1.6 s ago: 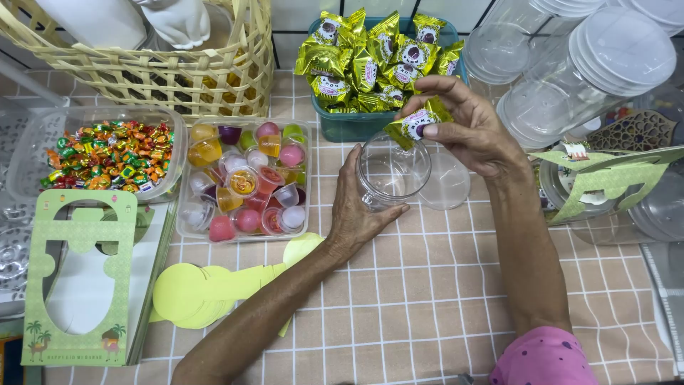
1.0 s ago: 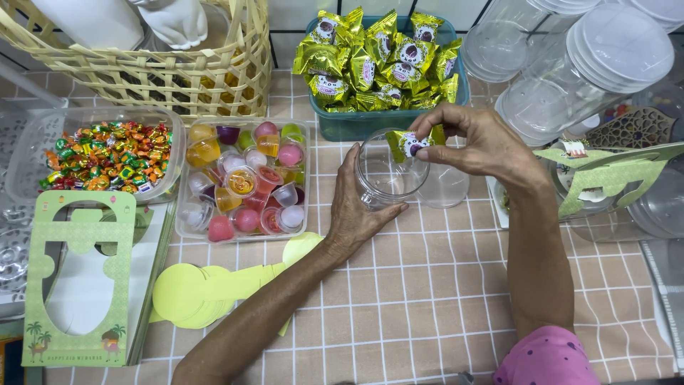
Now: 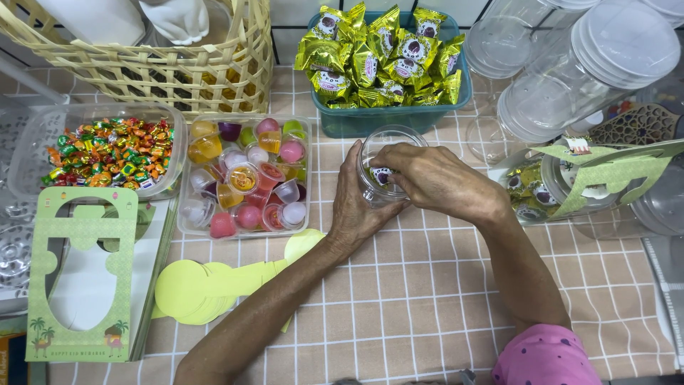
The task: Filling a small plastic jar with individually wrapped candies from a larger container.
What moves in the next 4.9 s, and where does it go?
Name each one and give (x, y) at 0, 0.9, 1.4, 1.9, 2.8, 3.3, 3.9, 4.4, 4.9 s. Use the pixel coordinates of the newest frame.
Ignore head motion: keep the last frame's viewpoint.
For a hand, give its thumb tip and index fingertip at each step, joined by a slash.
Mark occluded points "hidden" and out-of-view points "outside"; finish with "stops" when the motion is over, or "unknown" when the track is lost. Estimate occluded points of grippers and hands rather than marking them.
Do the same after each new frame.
clear plastic jar: (391, 166) (395, 172) (405, 176) stops
gold-wrapped candy: (383, 174) (382, 181) (389, 187) (385, 193) (380, 198) stops
left hand: (408, 204)/(358, 139) (408, 209)/(361, 141) (408, 211)/(374, 147) stops
right hand: (389, 176)/(372, 166) (384, 183)/(368, 176) (393, 185)/(385, 184) (391, 189)/(390, 195) (387, 190)/(381, 188) (385, 188)/(379, 188) (390, 184)/(387, 185) (385, 184)/(395, 192) (384, 184)/(394, 190)

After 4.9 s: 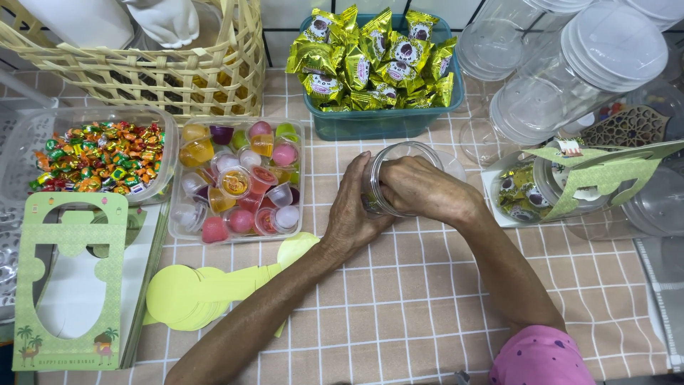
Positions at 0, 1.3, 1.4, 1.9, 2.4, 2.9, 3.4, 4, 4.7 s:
gold-wrapped candy: (373, 201) (373, 196) (373, 197) (372, 196) (371, 194) (368, 184) (368, 187) (369, 193) (373, 195)
left hand: (398, 211)/(368, 153) (389, 205)/(358, 151) (390, 204)/(359, 150) (390, 203)/(358, 149) (390, 205)/(355, 149) (391, 202)/(350, 151) (389, 204)/(360, 153) (389, 202)/(357, 152) (389, 203)/(350, 151)
right hand: (378, 188)/(388, 194) (382, 186)/(382, 197) (382, 186)/(382, 196) (383, 183)/(378, 193) (388, 181)/(372, 187) (451, 116)/(441, 98) (395, 179)/(386, 180) (383, 186)/(385, 195) (387, 189)/(374, 192)

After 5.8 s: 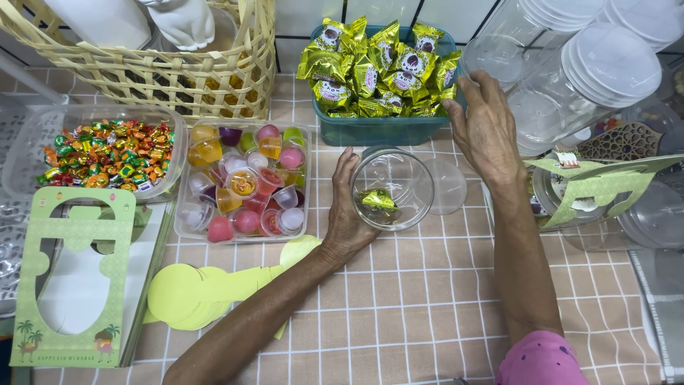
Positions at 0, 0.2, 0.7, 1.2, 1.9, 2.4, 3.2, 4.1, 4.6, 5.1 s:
gold-wrapped candy: (446, 98) (446, 98) (442, 101) (456, 92) (450, 105) (462, 100) (460, 105) (391, 175) (381, 176) (374, 177)
left hand: (404, 217)/(354, 159) (402, 216)/(354, 157) (400, 216)/(358, 157) (399, 215)/(354, 155) (397, 213)/(353, 154) (398, 211)/(346, 155) (397, 208)/(346, 155) stops
right hand: (447, 101)/(460, 77) (448, 103)/(450, 92) (452, 96)/(452, 98) (475, 83)/(472, 88) (436, 118)/(433, 87) (448, 115)/(449, 84) (457, 121)/(451, 90) (394, 190)/(378, 167) (390, 181)/(388, 175) (374, 182)/(367, 173)

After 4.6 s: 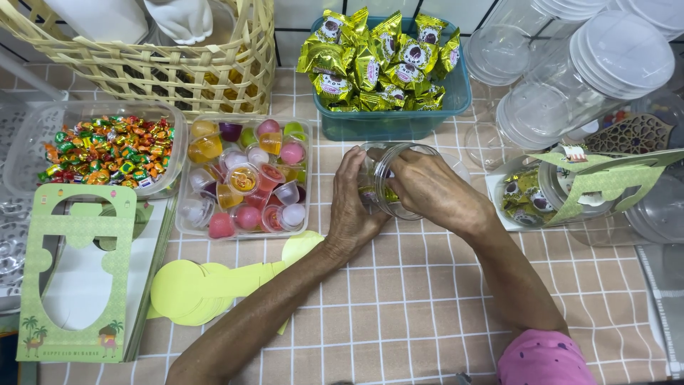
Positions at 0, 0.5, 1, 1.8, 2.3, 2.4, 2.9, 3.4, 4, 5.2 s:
clear plastic jar: (399, 180) (400, 176) (401, 178) (399, 177) (401, 180) (401, 180) (403, 179) (402, 181) (406, 184) (412, 186)
gold-wrapped candy: (381, 171) (373, 173) (371, 172) (367, 175) (368, 174) (369, 176) (373, 187) (370, 187) (379, 192) (383, 194)
left hand: (398, 204)/(364, 153) (393, 201)/(360, 149) (396, 203)/(363, 147) (395, 202)/(357, 145) (395, 204)/(360, 149) (395, 204)/(359, 147) (384, 200)/(357, 147) (388, 203)/(359, 149) stops
right hand: (391, 176)/(389, 170) (374, 177)/(367, 168) (378, 179)/(388, 179) (384, 175)/(397, 185) (372, 182)/(393, 195) (366, 182)/(390, 196) (383, 187)/(367, 188) (379, 193)/(383, 189) (386, 204)/(370, 181) (392, 194)/(388, 185)

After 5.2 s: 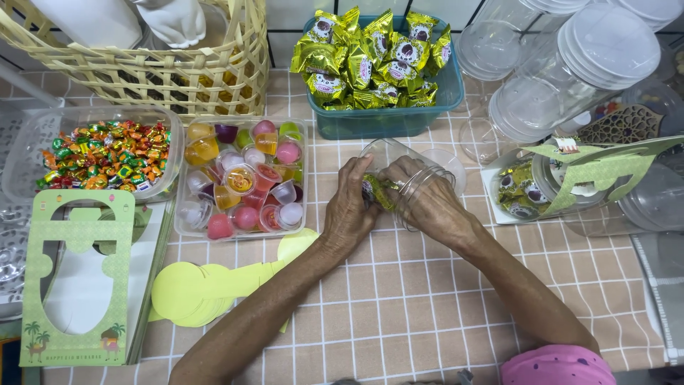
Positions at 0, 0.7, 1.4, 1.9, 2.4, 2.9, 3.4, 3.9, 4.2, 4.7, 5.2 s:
clear plastic jar: (406, 182) (401, 178) (399, 165) (392, 167) stops
gold-wrapped candy: (378, 190) (374, 186) (403, 168) (391, 165) (386, 164) (388, 163) (388, 163) (388, 163) (387, 165) (383, 166) (381, 169)
gold-wrapped candy: (407, 51) (407, 51) (407, 51) (407, 51) (407, 51) (406, 50) (409, 58) (421, 56) (423, 133) (407, 156) (403, 156)
left hand: (380, 203)/(370, 153) (380, 201)/(362, 151) (388, 198)/(359, 150) (386, 192)/(343, 135) (389, 194)/(346, 141) stops
right hand: (387, 191)/(382, 181) (393, 182)/(381, 174) (404, 198)/(395, 191) (402, 204)/(392, 201) (451, 86)/(443, 72) (426, 46)/(408, 36) (420, 71)/(404, 32) (429, 68)/(427, 25) (429, 148)/(419, 111) (426, 166)/(408, 132) (421, 164)/(406, 131)

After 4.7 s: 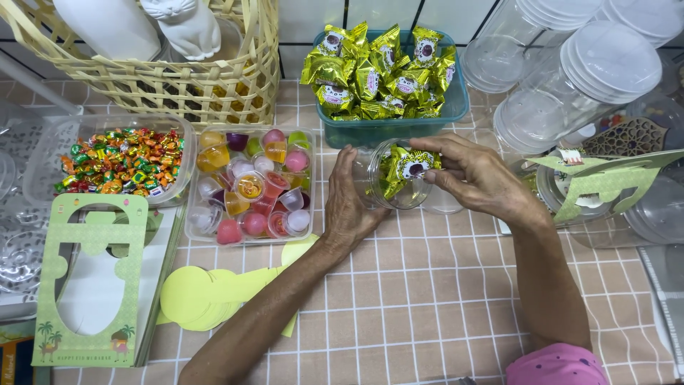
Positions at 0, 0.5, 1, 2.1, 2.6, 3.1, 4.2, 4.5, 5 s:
gold-wrapped candy: (413, 165) (408, 166) (392, 187) (370, 187) (369, 189) (369, 189) (385, 176) (383, 175) (377, 177)
right hand: (431, 175)/(413, 142) (426, 173)/(412, 141) (407, 199)/(379, 163) (378, 181)/(379, 180) (382, 188)/(380, 197) (382, 190)/(376, 186) (411, 207)/(402, 206) (404, 175)/(388, 187) (390, 162)/(384, 170)

